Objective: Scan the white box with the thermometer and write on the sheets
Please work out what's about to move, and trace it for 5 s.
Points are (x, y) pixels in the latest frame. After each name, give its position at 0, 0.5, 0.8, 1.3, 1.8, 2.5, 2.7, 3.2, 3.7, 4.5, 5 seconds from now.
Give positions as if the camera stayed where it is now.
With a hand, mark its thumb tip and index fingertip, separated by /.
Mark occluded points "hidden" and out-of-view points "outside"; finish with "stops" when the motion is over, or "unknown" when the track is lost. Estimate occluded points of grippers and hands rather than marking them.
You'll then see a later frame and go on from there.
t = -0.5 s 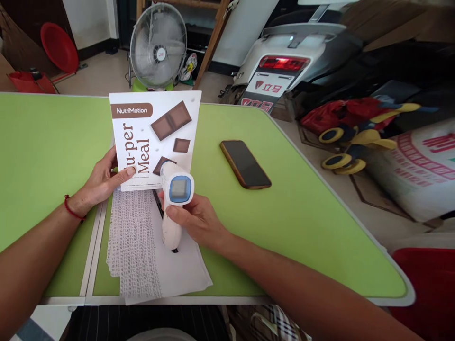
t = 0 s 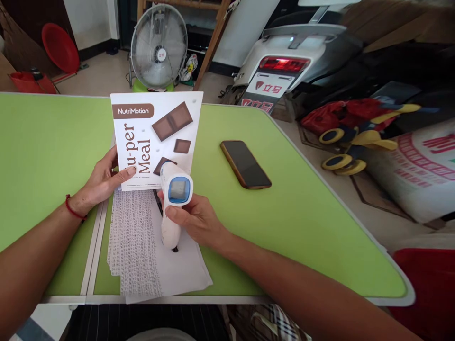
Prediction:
white NutriMotion box: (156, 139) (155, 136) (152, 136) (152, 134) (157, 131) stops
white and blue infrared thermometer: (174, 204) (178, 186) (188, 186) (200, 190) stops
black pen: (159, 207) (159, 207) (159, 207) (159, 207) (206, 211) (192, 203) stops
left hand: (138, 170)/(137, 153) (136, 168)/(117, 130) (136, 170)/(122, 132) (140, 173)/(126, 139) (145, 183)/(125, 139) stops
right hand: (160, 209)/(160, 206) (174, 199)/(178, 194) (194, 198)/(193, 192) (171, 202)/(154, 203) (169, 205)/(170, 208) (162, 209)/(166, 212) (161, 209)/(166, 213) (162, 209)/(166, 212) (163, 210)/(168, 214) stops

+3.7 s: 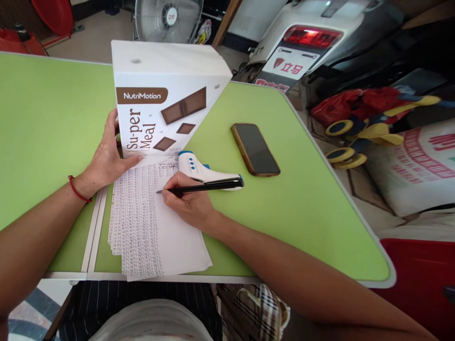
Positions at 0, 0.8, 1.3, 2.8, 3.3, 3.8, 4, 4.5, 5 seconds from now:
white NutriMotion box: (165, 100) (164, 101) (164, 101) (157, 106) (151, 103) (148, 98) (158, 104) stops
white and blue infrared thermometer: (205, 173) (205, 173) (205, 173) (205, 173) (197, 169) (195, 173) (199, 162) (180, 172) (181, 171)
black pen: (200, 188) (202, 187) (203, 187) (169, 187) (173, 181) stops
left hand: (149, 163)/(129, 112) (148, 162)/(130, 113) (148, 162)/(130, 112) (141, 149)/(127, 115) (135, 142)/(115, 109) (129, 133)/(119, 115) (134, 138)/(128, 119) (135, 138)/(130, 121) (136, 138)/(131, 122)
right hand: (166, 192)/(171, 197) (167, 192)/(172, 197) (167, 192)/(173, 196) (164, 207)/(185, 210) (205, 173)/(201, 157) (201, 190)/(191, 173) (186, 173)/(183, 172) (168, 181)/(171, 181) (168, 179)/(168, 179)

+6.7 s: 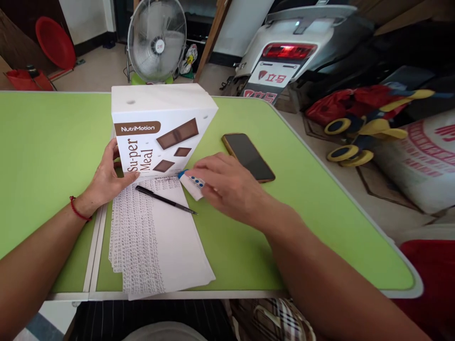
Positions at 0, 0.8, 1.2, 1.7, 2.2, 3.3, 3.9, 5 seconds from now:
white and blue infrared thermometer: (198, 185) (209, 187) stops
black pen: (166, 200) (212, 188) (202, 199) (196, 205) (195, 205) (196, 207) (196, 204) (167, 229)
right hand: (202, 183)/(185, 180) (177, 199)/(180, 198) (165, 207)/(169, 208) (163, 208)/(168, 212) (163, 209)/(169, 213) (165, 207)/(171, 212) (165, 206)/(172, 211) (189, 212)/(183, 217)

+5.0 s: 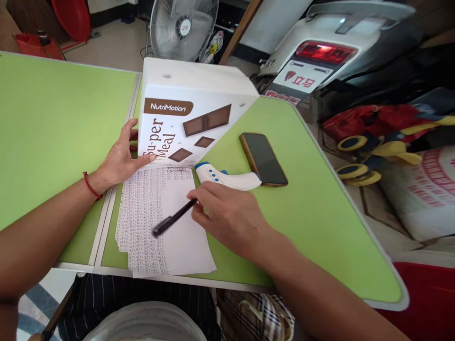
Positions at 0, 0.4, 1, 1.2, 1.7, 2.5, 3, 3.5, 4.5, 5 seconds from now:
white NutriMotion box: (191, 116) (183, 111) (179, 111) (177, 111) (180, 114) (180, 113) (179, 113) (181, 117) (174, 112) (177, 110)
white and blue infrared thermometer: (224, 179) (215, 177) (257, 137) (233, 171) (201, 177) (199, 179) (199, 179) (211, 176) (233, 169) (233, 169)
black pen: (181, 212) (178, 214) (178, 214) (178, 214) (178, 214) (178, 214) (178, 214) (178, 214) (177, 215) (232, 176)
left hand: (158, 159)/(146, 121) (154, 150)/(141, 116) (153, 142)/(149, 124) (153, 143)/(148, 125) (155, 147)/(151, 126) (155, 146)/(151, 124) (157, 148)/(151, 126) (153, 150)/(145, 120) (155, 162)/(147, 117) (156, 163)/(148, 122)
right hand: (200, 201)/(192, 205) (220, 190)/(210, 181) (233, 162)/(242, 143) (203, 181)/(205, 178) (179, 186)/(181, 185) (178, 185)/(182, 188) (180, 185)/(180, 185) (211, 193)/(202, 185) (201, 212)/(202, 222) (188, 181)/(188, 180)

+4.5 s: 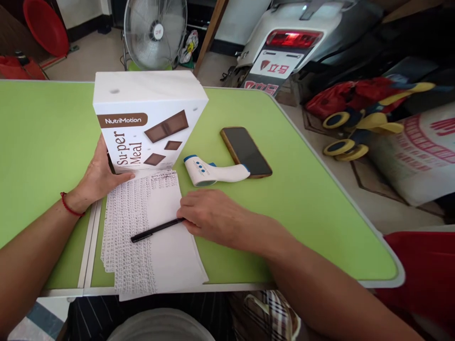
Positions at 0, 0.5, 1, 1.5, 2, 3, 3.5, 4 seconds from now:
black pen: (163, 226) (206, 183) (201, 184) (203, 184) (202, 184) (204, 184) (206, 182) (217, 203)
right hand: (188, 219)/(191, 229) (169, 190)/(170, 188) (166, 190)/(169, 192) (168, 190)/(170, 192) (170, 190)/(172, 193) (171, 190)/(174, 193) (171, 189)/(174, 193) (177, 188)/(173, 192)

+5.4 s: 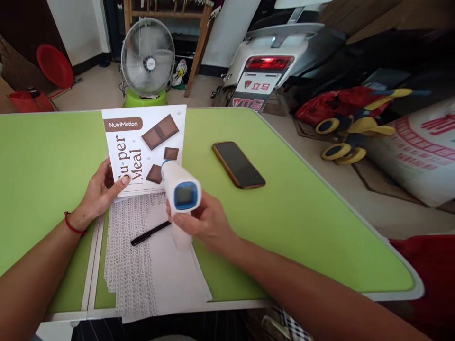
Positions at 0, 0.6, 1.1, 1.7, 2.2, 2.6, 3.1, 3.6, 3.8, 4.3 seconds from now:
white and blue infrared thermometer: (181, 202) (164, 211) (165, 209) (166, 208) (168, 201) (197, 186) (200, 183) (208, 184) stops
black pen: (158, 228) (158, 228) (158, 228) (158, 228) (158, 228) (158, 228) (158, 228) (159, 205) (218, 191) (202, 195)
left hand: (130, 179)/(124, 161) (130, 181)/(129, 161) (130, 180)/(130, 163) (130, 180)/(130, 163) (131, 181)/(126, 161) (133, 181)/(122, 156) (134, 183)/(122, 158) stops
right hand: (170, 214)/(173, 204) (155, 222)/(157, 213) (156, 219)/(157, 214) (158, 216)/(158, 214) (160, 213)/(157, 204) (208, 197)/(196, 185) (206, 190)/(191, 182) (179, 211)/(179, 215) (178, 200)/(179, 198) (175, 203)/(174, 202)

